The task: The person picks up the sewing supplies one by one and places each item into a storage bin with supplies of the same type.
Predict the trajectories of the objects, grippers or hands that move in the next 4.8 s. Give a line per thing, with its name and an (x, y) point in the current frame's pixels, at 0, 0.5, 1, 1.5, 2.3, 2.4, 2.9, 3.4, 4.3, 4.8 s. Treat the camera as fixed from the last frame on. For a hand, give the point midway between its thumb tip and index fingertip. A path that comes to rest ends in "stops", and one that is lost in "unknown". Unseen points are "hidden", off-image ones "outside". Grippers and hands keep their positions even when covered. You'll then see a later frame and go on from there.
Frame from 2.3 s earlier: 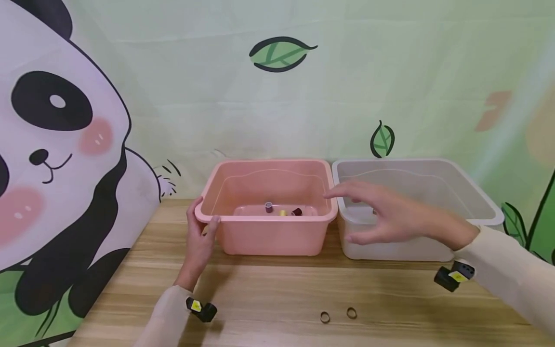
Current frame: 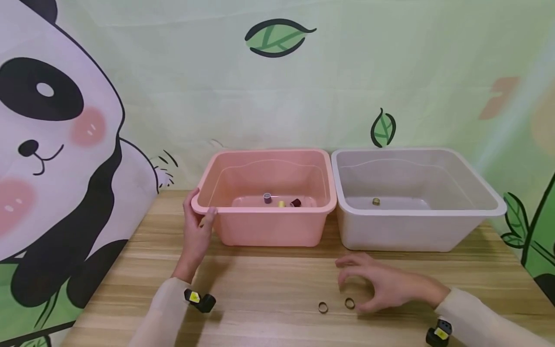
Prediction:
brass thimble ring: (349, 304) (349, 304) (348, 301) (349, 302) (346, 291) (347, 290) (347, 287) (351, 282) (355, 276) (359, 268)
right hand: (339, 290) (340, 294) (340, 293) (339, 293) (338, 284) (338, 283) (339, 279) (343, 275) (348, 269) (349, 261)

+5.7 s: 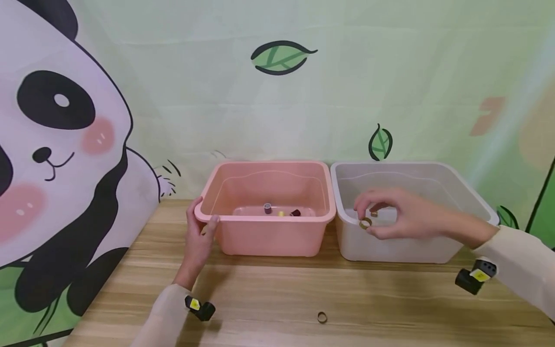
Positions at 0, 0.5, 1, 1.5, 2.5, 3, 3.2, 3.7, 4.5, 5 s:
brass thimble ring: (365, 223) (373, 194) (379, 182) (387, 171) (389, 167) (390, 168) (390, 168) hidden hidden hidden
right hand: (353, 221) (361, 197) (365, 184) (372, 173) (375, 171) (375, 171) (376, 171) (373, 169) (365, 169) (360, 171)

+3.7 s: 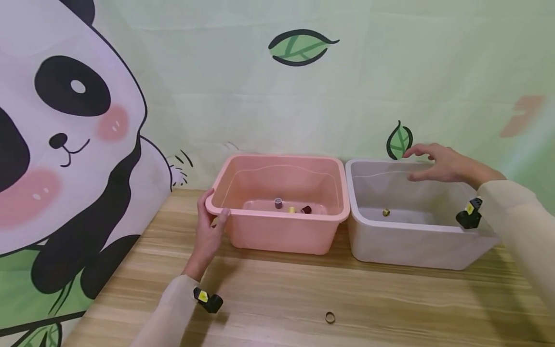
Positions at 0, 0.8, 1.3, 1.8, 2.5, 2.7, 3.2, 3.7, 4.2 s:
right hand: (392, 168) (383, 169) (379, 170) (371, 185) (358, 209) (353, 219) (335, 252) (328, 269) (324, 283)

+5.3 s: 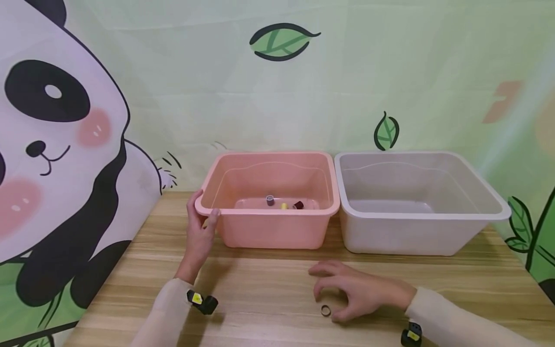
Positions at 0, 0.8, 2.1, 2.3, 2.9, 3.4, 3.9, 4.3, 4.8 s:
brass thimble ring: (326, 310) (325, 309) (326, 302) (326, 300) (328, 299) (330, 291) (334, 279) (337, 260) (345, 240)
right hand: (319, 299) (318, 300) (320, 294) (321, 293) (323, 290) (324, 283) (327, 271) (329, 255) (337, 235)

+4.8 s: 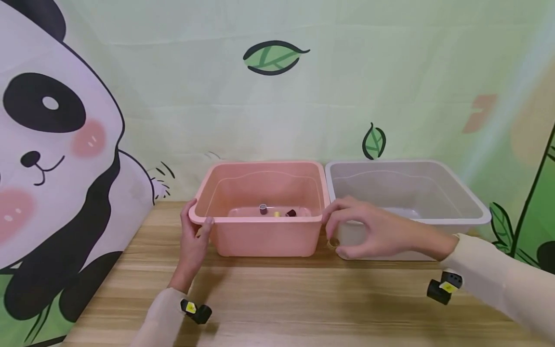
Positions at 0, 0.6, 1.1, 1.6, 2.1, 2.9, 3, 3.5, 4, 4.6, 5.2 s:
brass thimble ring: (334, 243) (346, 210) (355, 195) (361, 182) (374, 172) (393, 166) (393, 166) (396, 166) (377, 210) stops
right hand: (327, 240) (337, 210) (345, 196) (351, 184) (362, 174) (380, 170) (380, 170) (382, 170) (378, 165) (374, 164) (369, 168)

